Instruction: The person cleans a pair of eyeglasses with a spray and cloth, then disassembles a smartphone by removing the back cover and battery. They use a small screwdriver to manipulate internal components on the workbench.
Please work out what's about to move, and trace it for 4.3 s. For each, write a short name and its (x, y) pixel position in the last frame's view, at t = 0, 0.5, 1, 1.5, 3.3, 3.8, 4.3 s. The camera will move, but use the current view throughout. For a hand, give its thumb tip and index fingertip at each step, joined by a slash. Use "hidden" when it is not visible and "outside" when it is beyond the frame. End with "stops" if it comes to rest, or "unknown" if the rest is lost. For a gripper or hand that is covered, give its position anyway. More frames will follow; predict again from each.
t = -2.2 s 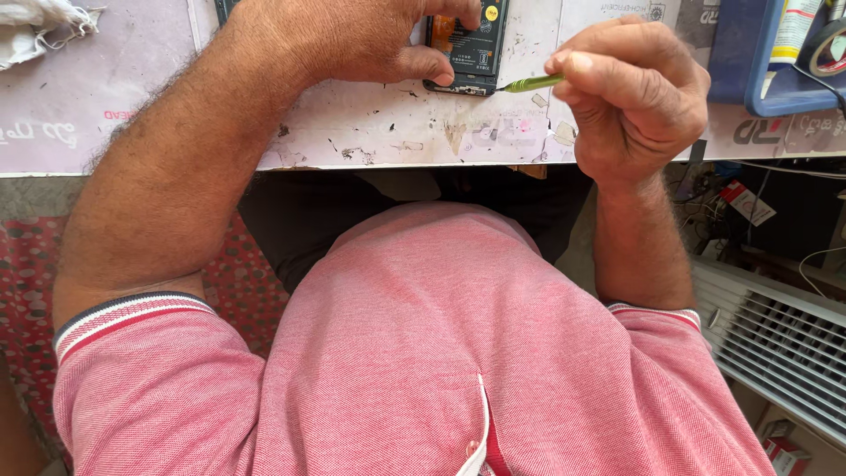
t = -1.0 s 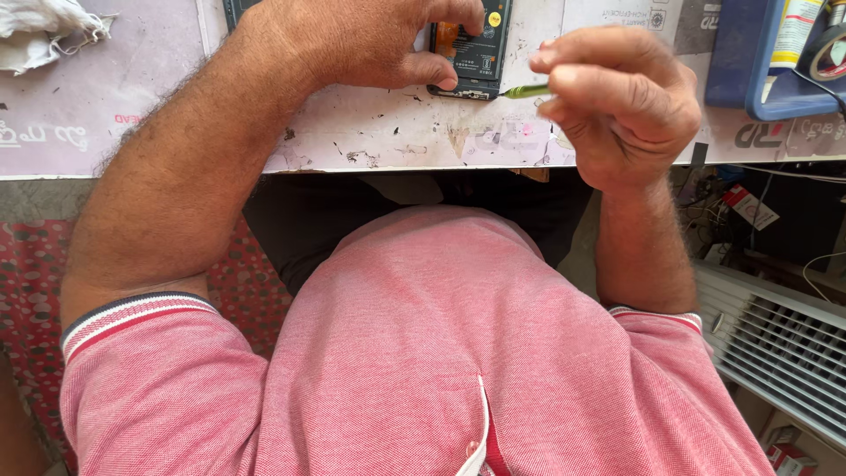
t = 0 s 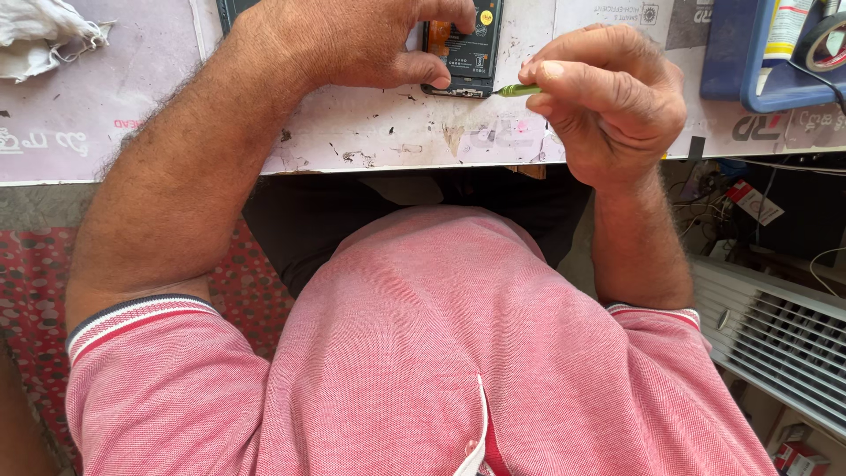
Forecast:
green precision screwdriver: (524, 90) (529, 88) (530, 87) (534, 84) (542, 52) (540, 75) (524, 95)
left hand: (447, 89)/(464, 21) (446, 89)/(465, 23) (444, 90)/(462, 24) (447, 87)/(461, 21) (450, 64)/(457, 31) unknown
right hand: (524, 110)/(540, 77) (537, 89)/(548, 66) (531, 94)/(547, 67) (544, 92)/(554, 58) (550, 62)/(601, 14) (552, 94)/(605, 41) (521, 108)/(545, 75)

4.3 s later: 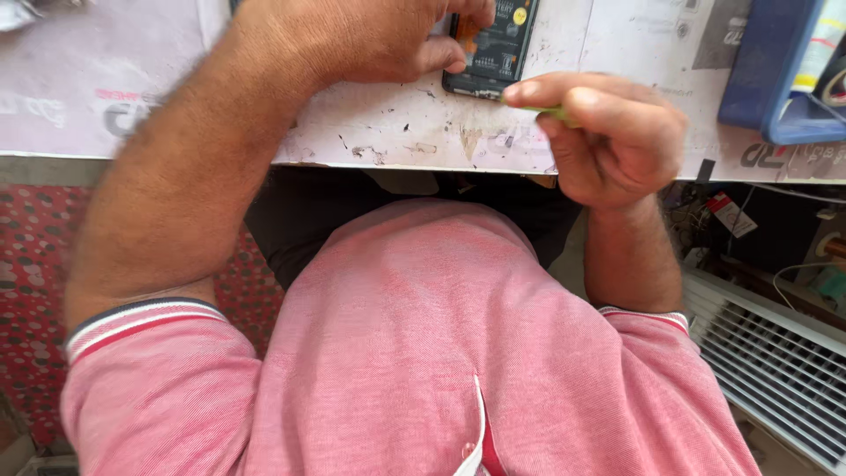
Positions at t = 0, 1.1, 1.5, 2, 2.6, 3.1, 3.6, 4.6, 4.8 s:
green precision screwdriver: (553, 111) (508, 97) (494, 94) (499, 94) (509, 97) (510, 93) (523, 102) (513, 104) (515, 106)
left hand: (466, 72)/(481, 36) (444, 61)/(461, 34) (444, 57)/(459, 31) (443, 60)/(460, 31) (444, 58)/(461, 31) (444, 61)/(460, 32) (450, 59)/(467, 20) stops
right hand: (547, 122)/(578, 94) (513, 107)/(524, 84) (501, 109)/(506, 85) (509, 96)/(512, 73) (514, 101)/(522, 82) (522, 99)/(533, 81) (533, 104)/(544, 86) (519, 115)/(532, 98) (522, 118)/(535, 101)

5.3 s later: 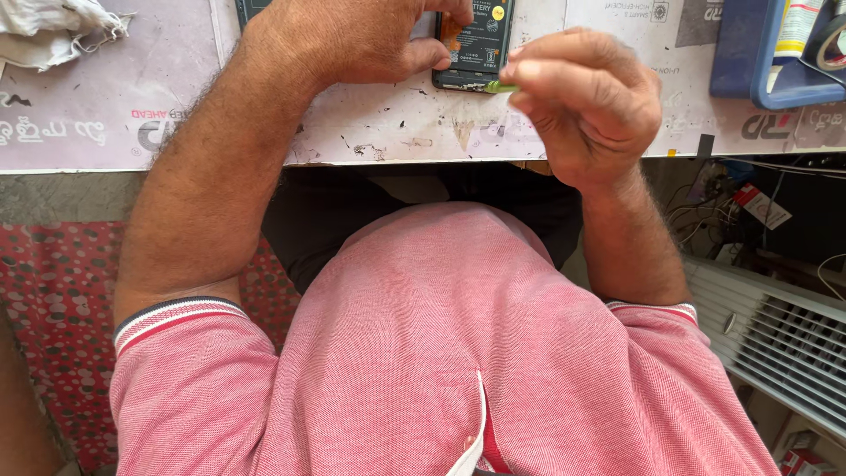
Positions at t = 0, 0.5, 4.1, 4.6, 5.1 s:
green precision screwdriver: (502, 87) (528, 72) (483, 75) (489, 73) (485, 80)
right hand: (508, 98)/(519, 67) (542, 77)/(557, 45) (483, 84)/(494, 55) (493, 82)/(505, 53) (486, 85)/(498, 59)

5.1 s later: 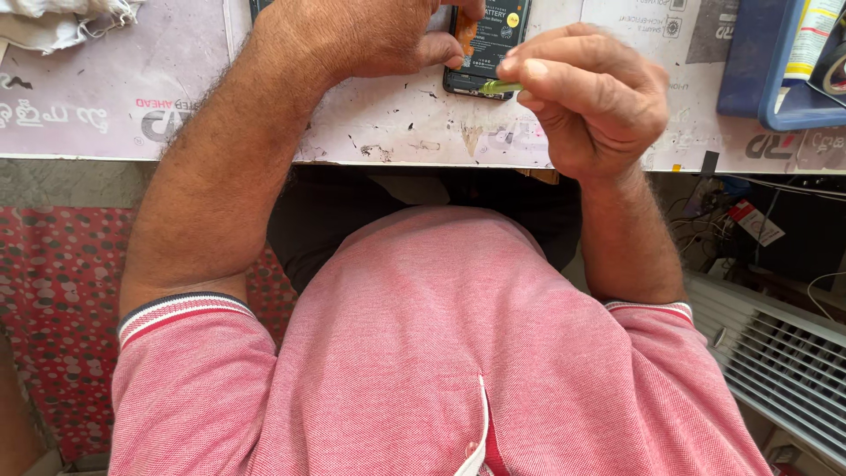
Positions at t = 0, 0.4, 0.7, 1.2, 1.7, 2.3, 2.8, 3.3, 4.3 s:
green precision screwdriver: (505, 87) (501, 88) (509, 83) (489, 91) (499, 88) (501, 89) (500, 89) (497, 92) (547, 63)
right hand: (505, 92)/(520, 67) (504, 110)/(520, 73) (514, 94)/(532, 58) (494, 106)/(497, 81) (502, 94)/(508, 77) (500, 100)/(512, 74) (506, 102)/(518, 77) (504, 108)/(516, 76) (553, 75)/(589, 25)

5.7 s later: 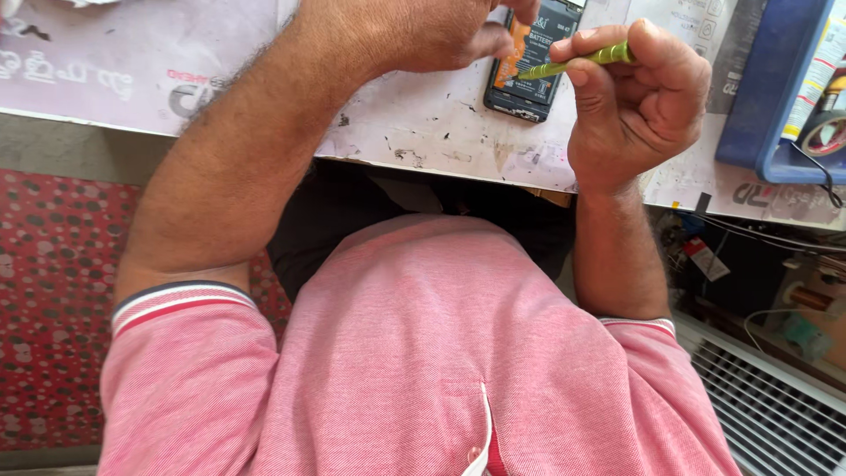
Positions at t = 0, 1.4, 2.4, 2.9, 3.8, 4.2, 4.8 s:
green precision screwdriver: (574, 63) (558, 81) (532, 87) (504, 77) (507, 93) (496, 80) (491, 83)
left hand: (514, 56)/(513, 26) (511, 67)/(512, 43) (500, 72)/(500, 44) (478, 63)/(485, 40) (472, 62)/(477, 41) (467, 60)/(478, 36) (464, 63)/(473, 38)
right hand: (577, 73)/(640, 33) (558, 97)/(605, 54) (540, 91)/(552, 69) (510, 88)/(520, 63) (506, 90)/(512, 66) (497, 92)/(503, 64) (496, 89)/(500, 61)

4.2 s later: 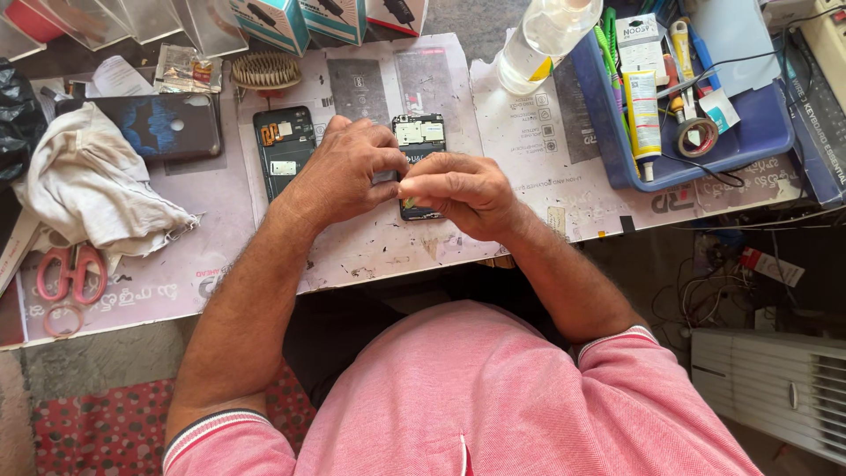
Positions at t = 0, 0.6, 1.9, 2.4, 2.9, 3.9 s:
green precision screwdriver: (408, 202) (407, 205) (421, 205) (423, 204) (434, 191) (438, 188)
right hand: (416, 209)/(406, 192) (415, 207)/(405, 191) (428, 206)/(428, 190) (431, 208)/(431, 189) (449, 191)/(442, 165) (450, 187)/(450, 163)

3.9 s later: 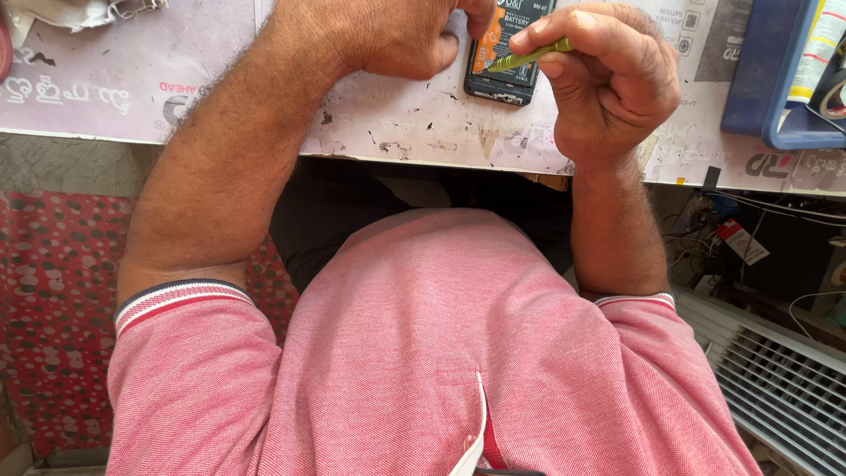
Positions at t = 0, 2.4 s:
green precision screwdriver: (531, 56) (531, 83)
left hand: (447, 44)/(480, 34) (497, 57)/(480, 24)
right hand: (547, 60)/(568, 19) (544, 97)/(567, 60)

